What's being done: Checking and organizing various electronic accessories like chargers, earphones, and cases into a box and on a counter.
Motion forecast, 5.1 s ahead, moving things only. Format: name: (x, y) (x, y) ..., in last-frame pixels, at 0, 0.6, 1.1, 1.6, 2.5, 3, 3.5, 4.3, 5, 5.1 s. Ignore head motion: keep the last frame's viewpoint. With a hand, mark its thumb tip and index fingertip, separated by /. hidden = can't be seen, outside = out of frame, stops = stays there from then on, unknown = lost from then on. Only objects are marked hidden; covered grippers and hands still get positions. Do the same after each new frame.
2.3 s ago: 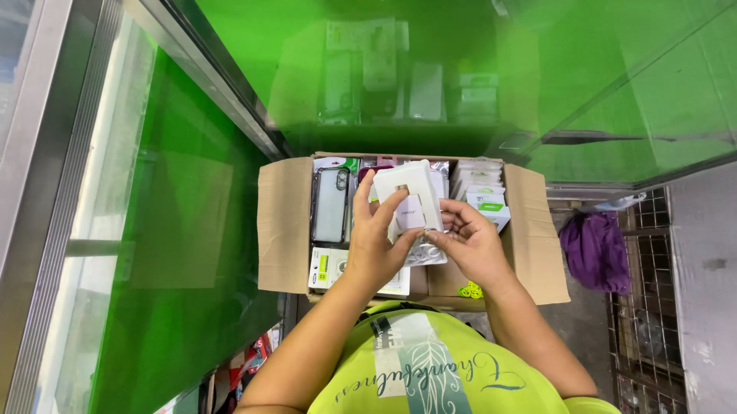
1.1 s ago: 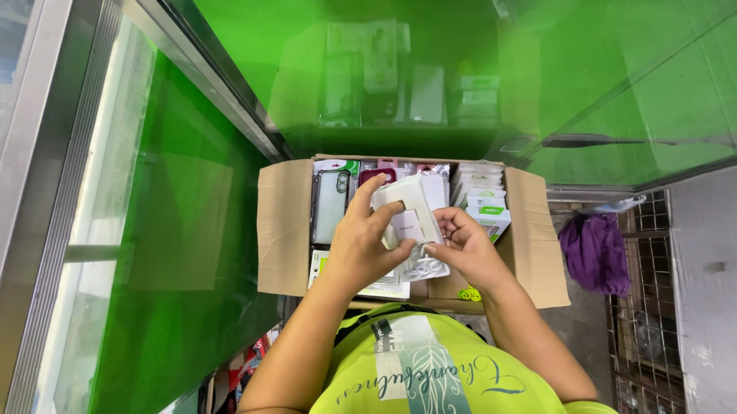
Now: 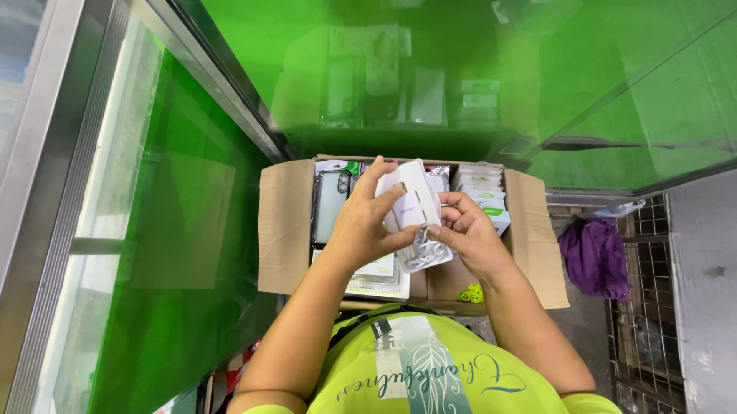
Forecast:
off-white charger tray with cable: (416, 214) (424, 163) (437, 180) (420, 196) (429, 205) (431, 206) (428, 208) (428, 210) (493, 186) (496, 188)
white USB charger plug: (409, 209) (421, 165) (385, 178) (421, 196) (428, 198) (431, 202) (431, 207) (429, 204) (501, 182) (505, 183)
white USB charger box: (378, 265) (378, 265) (378, 265) (378, 265) (378, 265) (378, 265) (378, 265) (378, 265) (384, 223) (388, 224)
left hand: (414, 230)/(403, 190) (427, 181)/(415, 144) (363, 182)/(390, 161) (424, 215)/(418, 172) (424, 206)/(404, 166) (436, 223)/(432, 181) (430, 227)/(422, 190) (425, 213)/(419, 179) (374, 197)/(359, 185) (379, 198)/(369, 193)
right hand: (433, 228)/(433, 200) (442, 168)/(443, 153) (461, 180)/(457, 171) (445, 202)/(443, 181) (441, 204)/(442, 178) (447, 203)/(441, 184) (449, 202)/(438, 184) (434, 216)/(433, 186) (501, 192)/(500, 179) (506, 191)/(509, 177)

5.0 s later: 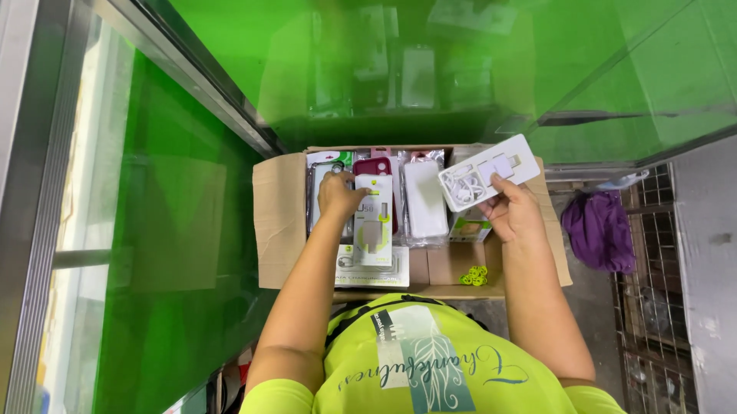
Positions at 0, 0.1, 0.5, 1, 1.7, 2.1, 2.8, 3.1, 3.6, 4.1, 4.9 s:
off-white charger tray with cable: (488, 173) (491, 174) (481, 158) (449, 176) (453, 182) (448, 184) (442, 186) (434, 183) (416, 196) hidden hidden
white USB charger plug: (496, 168) (500, 169) (492, 154) (456, 181) (456, 187) (448, 195) (436, 193) (429, 193) hidden hidden hidden
white USB charger box: (373, 221) (377, 222) (396, 241) (387, 245) (400, 237) (400, 236) (396, 235) (393, 232) (393, 231) (392, 235) (421, 235)
left hand: (368, 191)/(351, 180) (373, 192)/(363, 186) (398, 226)/(401, 220) (395, 224)/(393, 219) (409, 224)/(402, 214) (412, 227)/(405, 218) (404, 217)/(404, 209) (396, 208)/(393, 202) (396, 208)/(393, 203) (400, 210)/(395, 206) (419, 202)/(412, 199)
right hand: (497, 178)/(495, 165) (501, 178)/(504, 162) (491, 166)/(493, 145) (457, 191)/(462, 155) (454, 201)/(463, 163) (443, 210)/(452, 173) (447, 197)/(463, 156) (437, 204)/(454, 161) (415, 228)/(417, 189) (413, 237)/(406, 210) (440, 193)/(443, 192)

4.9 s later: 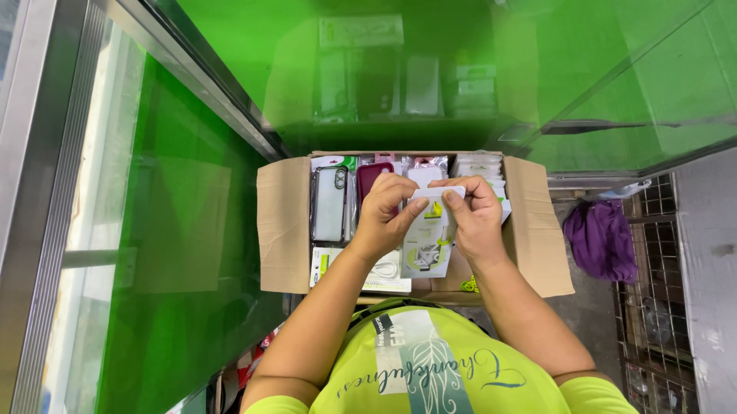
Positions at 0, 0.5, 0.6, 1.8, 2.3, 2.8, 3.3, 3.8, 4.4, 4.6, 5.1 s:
white USB charger box: (430, 233) (435, 233) (440, 235) (484, 235) (508, 197) (508, 197) (508, 197) (508, 197) (508, 197) hidden hidden
lime green and white charger box: hidden hidden hidden hidden hidden outside outside (466, 157) (456, 174) (440, 171) (429, 176)
white wall charger plug: hidden hidden hidden hidden hidden outside outside (464, 162) (446, 175) (438, 180) (425, 179)
left hand: (427, 202)/(420, 199) (433, 206)/(428, 199) (436, 204)/(430, 200) (466, 234)/(467, 221) (487, 87)/(496, 65) (475, 57)/(481, 40) (510, 81)/(507, 43) (467, 156)/(458, 117) (453, 181)/(436, 152) (426, 181)/(400, 158) (408, 187)/(373, 176)
right hand: (448, 193)/(451, 193) (449, 189)/(453, 189) (452, 189)/(455, 188) (495, 237)/(501, 219) (577, 83)/(596, 62) outside (613, 36)/(699, 8) (437, 211)/(517, 161) (445, 192)/(508, 156) (452, 199)/(494, 152) (447, 208)/(473, 154)

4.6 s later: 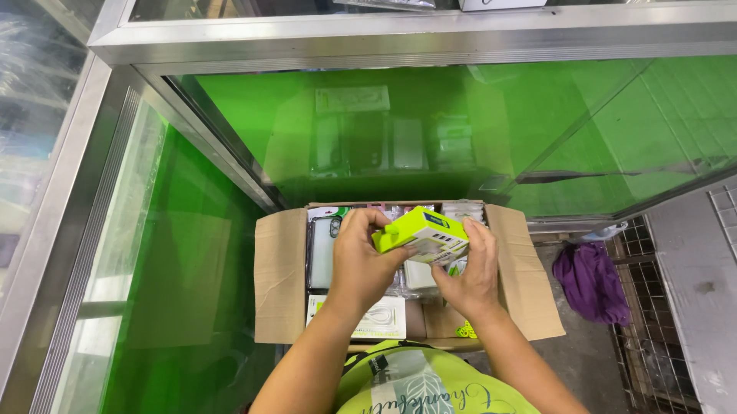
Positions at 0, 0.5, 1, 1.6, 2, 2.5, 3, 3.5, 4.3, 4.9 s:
lime green and white charger box: (425, 238) (416, 242) (415, 245) (415, 252) (416, 256) (423, 247) (414, 249) stops
white charger tray with cable: hidden hidden hidden hidden hidden hidden hidden (354, 222) (344, 217) (326, 214)
white wall charger plug: (424, 246) (412, 244) (411, 243) (413, 249) (415, 256) (425, 251) (415, 251) (392, 242) (352, 225) (302, 207)
left hand: (412, 248)/(388, 229) (397, 252)/(364, 243) (375, 243)/(375, 230) (373, 260)/(384, 224) (370, 267)/(386, 228) (374, 263)/(382, 246) (371, 258)/(373, 244) (336, 238)/(343, 230) (312, 217)/(321, 213) (314, 209)/(313, 197)
right hand: (439, 260)/(472, 220) (435, 269)/(454, 222) (437, 295)/(446, 226) (446, 299)/(445, 230) (451, 297)/(448, 231) (453, 277)/(467, 221) (449, 283)/(458, 224) (439, 282)/(451, 227) (446, 287)/(458, 236) (440, 293)/(447, 241)

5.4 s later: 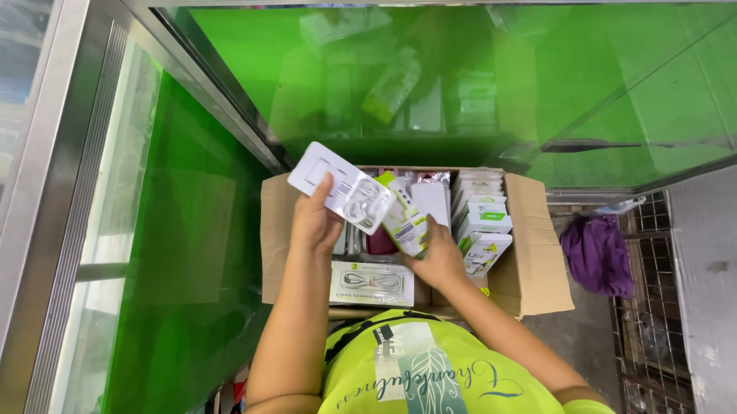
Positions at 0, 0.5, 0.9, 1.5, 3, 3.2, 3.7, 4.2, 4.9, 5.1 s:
lime green and white charger box: (402, 216) (392, 209) (375, 196) stops
white charger tray with cable: (341, 187) (395, 210) (414, 231) (416, 231) (416, 238) (419, 239) (421, 233) (423, 230) stops
white wall charger plug: (322, 176) (391, 195) (412, 216) (417, 215) (418, 225) (424, 225) (439, 220) (498, 194) (427, 213) (430, 212)
left hand: (326, 177)/(329, 164) (371, 183)/(390, 176) (402, 199)/(410, 194) (401, 197)/(406, 194) (412, 205)/(402, 213) (410, 201)/(405, 211) (423, 213)/(422, 202) (404, 200)/(417, 197) (422, 216)/(412, 199) (425, 216)/(416, 196)
right hand: (401, 256)/(434, 215) (436, 231)/(447, 203) (420, 239)/(421, 200) (420, 236)/(427, 200) (425, 242)/(425, 203) (427, 242)/(429, 206) (435, 239)/(448, 206) (512, 212)/(508, 185) (430, 242)/(432, 203) (456, 215)/(461, 181)

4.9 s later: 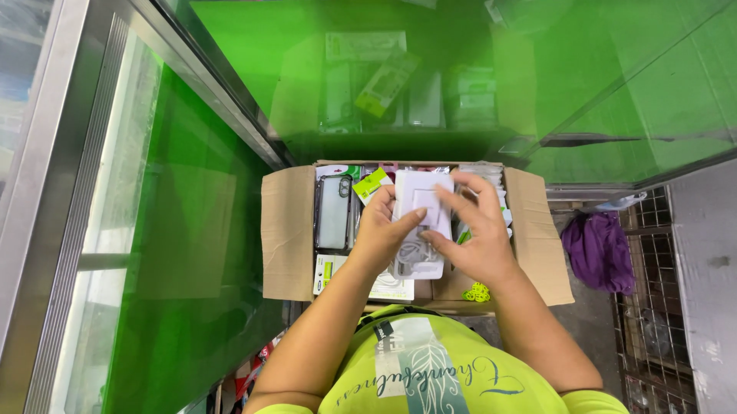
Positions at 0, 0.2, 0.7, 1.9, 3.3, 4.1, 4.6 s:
white charger tray with cable: (421, 224) (424, 222) (412, 211) (408, 205) (426, 204) (434, 202) (435, 206)
white wall charger plug: (426, 207) (430, 206) (408, 192) (403, 187) (427, 184) (432, 184) (438, 188)
left hand: (422, 211)/(411, 194) (424, 211)/(415, 190) (401, 196)/(396, 184) (397, 193)/(388, 181) (422, 218)/(411, 193) (416, 209)/(412, 193) (434, 225)/(420, 197)
right hand: (430, 236)/(431, 196) (456, 209)/(460, 175) (434, 225)/(449, 202) (435, 228)/(432, 221) (439, 229)/(445, 223) (442, 232)/(449, 230) (450, 226)/(475, 190)

